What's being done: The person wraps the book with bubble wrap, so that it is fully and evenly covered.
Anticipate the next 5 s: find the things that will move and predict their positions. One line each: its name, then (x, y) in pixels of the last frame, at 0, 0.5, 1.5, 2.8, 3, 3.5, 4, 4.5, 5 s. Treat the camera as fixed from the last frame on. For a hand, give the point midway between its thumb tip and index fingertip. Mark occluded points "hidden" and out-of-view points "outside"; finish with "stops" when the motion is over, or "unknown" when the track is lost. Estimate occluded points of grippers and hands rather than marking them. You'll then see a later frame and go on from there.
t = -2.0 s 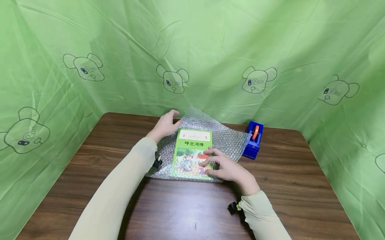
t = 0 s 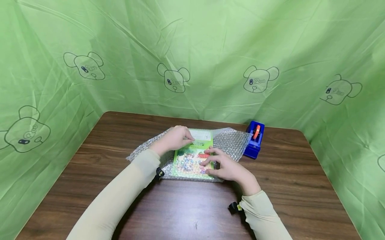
left hand: (193, 142) (192, 148) (198, 157) (192, 156) stops
right hand: (204, 171) (204, 170) (204, 171) (204, 171) (204, 171) (204, 170) (204, 170) (208, 166) (229, 157)

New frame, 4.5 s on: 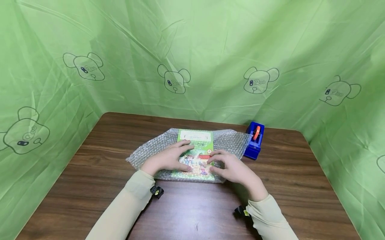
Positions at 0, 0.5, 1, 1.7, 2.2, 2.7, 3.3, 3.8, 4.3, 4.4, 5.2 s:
clear bubble wrap sheet: (194, 153) (194, 153) (194, 153) (194, 153) (194, 153) (193, 153) (191, 152) (188, 153) (186, 153) stops
right hand: (209, 167) (229, 158) (241, 161) (236, 159) (234, 153) (234, 151) (228, 147) (217, 146) (205, 145) (204, 145) (198, 148)

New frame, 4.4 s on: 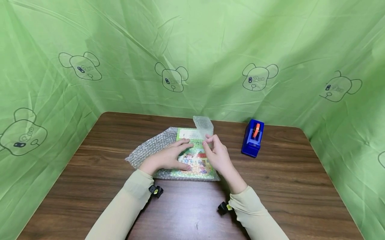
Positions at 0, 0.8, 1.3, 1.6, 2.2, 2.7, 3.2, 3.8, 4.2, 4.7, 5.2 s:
right hand: (203, 144) (197, 146) (204, 147) (206, 144) (201, 147) (201, 149) (200, 149) (201, 151) (201, 152) (199, 153) (198, 153)

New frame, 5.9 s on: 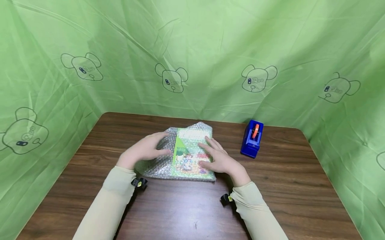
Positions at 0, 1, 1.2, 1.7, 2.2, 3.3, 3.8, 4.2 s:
left hand: (168, 143) (142, 138) (141, 141) (141, 144) (141, 145) stops

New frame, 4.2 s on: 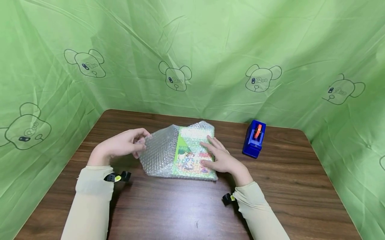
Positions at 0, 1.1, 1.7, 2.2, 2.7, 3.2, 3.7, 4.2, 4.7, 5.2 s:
clear bubble wrap sheet: (185, 151) (193, 151) stops
left hand: (146, 145) (177, 135) (196, 147) (198, 151) (199, 159) (200, 163) (197, 159) (198, 159) (197, 159) (194, 158)

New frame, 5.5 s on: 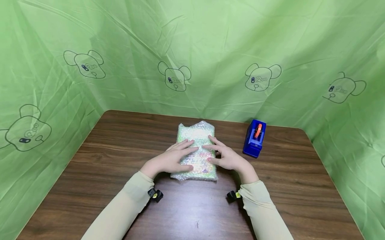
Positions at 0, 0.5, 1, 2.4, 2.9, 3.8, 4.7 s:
right hand: (204, 154) (204, 155) (204, 154) (222, 150) (242, 141) (260, 141) (257, 143)

